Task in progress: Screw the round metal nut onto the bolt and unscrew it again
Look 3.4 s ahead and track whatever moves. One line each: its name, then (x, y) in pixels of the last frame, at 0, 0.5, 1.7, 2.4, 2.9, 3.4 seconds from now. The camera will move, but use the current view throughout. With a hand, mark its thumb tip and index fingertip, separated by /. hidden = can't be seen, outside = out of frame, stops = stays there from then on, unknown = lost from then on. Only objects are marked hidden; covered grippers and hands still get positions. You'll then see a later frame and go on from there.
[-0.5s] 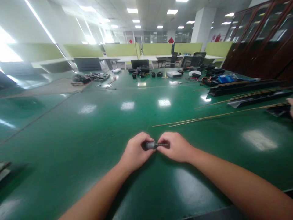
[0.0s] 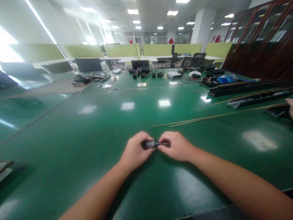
metal bolt with round gray head: (151, 144) (149, 143) (146, 140) (105, 134) (68, 161) outside
left hand: (153, 147)/(152, 143) (151, 146)/(151, 141) (147, 143)/(146, 138) (117, 137)/(112, 133) unknown

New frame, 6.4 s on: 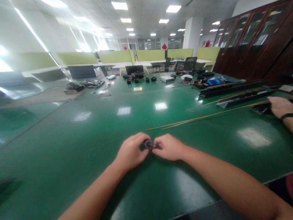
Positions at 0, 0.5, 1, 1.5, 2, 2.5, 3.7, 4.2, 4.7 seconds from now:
left hand: (146, 146)/(150, 142) (150, 151)/(149, 144) (151, 151)/(149, 145) (152, 150)/(148, 146) (152, 149)/(148, 146) (149, 148)/(148, 144) (149, 150)/(148, 145) stops
right hand: (154, 151)/(154, 151) (154, 154)/(153, 153) (155, 155)/(153, 153) (154, 156)/(152, 153) (154, 156)/(153, 153) (154, 156)/(152, 151) (155, 150)/(152, 145) (154, 150)/(151, 146) (153, 150)/(151, 148)

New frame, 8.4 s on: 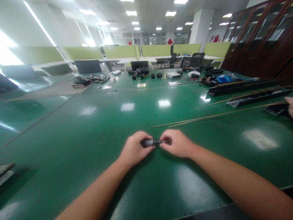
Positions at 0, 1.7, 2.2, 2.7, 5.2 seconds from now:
metal bolt with round gray head: (150, 143) (120, 129) (87, 153) (16, 206) hidden
left hand: (152, 146)/(152, 141) (129, 130)/(124, 127) unknown
right hand: (163, 145)/(162, 144) (163, 143)/(162, 142) (161, 145)/(161, 143) (160, 148)/(160, 146) (158, 160)/(158, 156)

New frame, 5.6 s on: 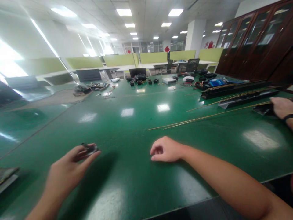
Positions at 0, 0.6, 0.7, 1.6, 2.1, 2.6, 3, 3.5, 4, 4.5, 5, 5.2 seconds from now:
metal bolt with round gray head: (90, 149) (152, 143) (151, 144) (150, 143) (151, 141) (150, 144) (151, 143) (150, 142) (149, 143) (149, 144) stops
left hand: (110, 149)/(106, 145) (153, 146)/(155, 141) (153, 147)/(155, 141) (154, 147)/(155, 140) (156, 147)/(155, 141) (153, 148)/(154, 140) (152, 146)/(155, 142) (154, 146)/(154, 140) (151, 146)/(151, 141) (151, 147)/(152, 143) stops
right hand: (152, 161)/(152, 157) (159, 147)/(158, 146) (159, 148)/(158, 147) (159, 149)/(158, 147) (158, 149)/(158, 147) (159, 149)/(157, 147) (158, 149)/(156, 147) (158, 147)/(154, 143) (158, 147)/(153, 142) (156, 148)/(154, 145) stops

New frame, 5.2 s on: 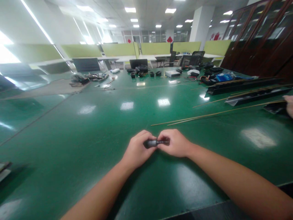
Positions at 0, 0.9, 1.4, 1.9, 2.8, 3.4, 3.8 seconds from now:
metal bolt with round gray head: (153, 143) (152, 143) (151, 142) (150, 141) (148, 139) (144, 135) (128, 123)
small round metal nut: (160, 142) (160, 141) (160, 141) (161, 140) (162, 138) (163, 135) (161, 138)
left hand: (156, 145)/(156, 142) (154, 145)/(154, 141) (154, 144)/(153, 140) (152, 143)/(152, 139) (150, 142)/(150, 138) (147, 138)/(145, 133) (132, 123)/(130, 119)
right hand: (160, 146)/(159, 144) (160, 145)/(159, 144) (160, 145)/(160, 143) (161, 143)/(161, 141) (162, 141)/(162, 139) (162, 140)/(163, 138) (161, 142)/(162, 140)

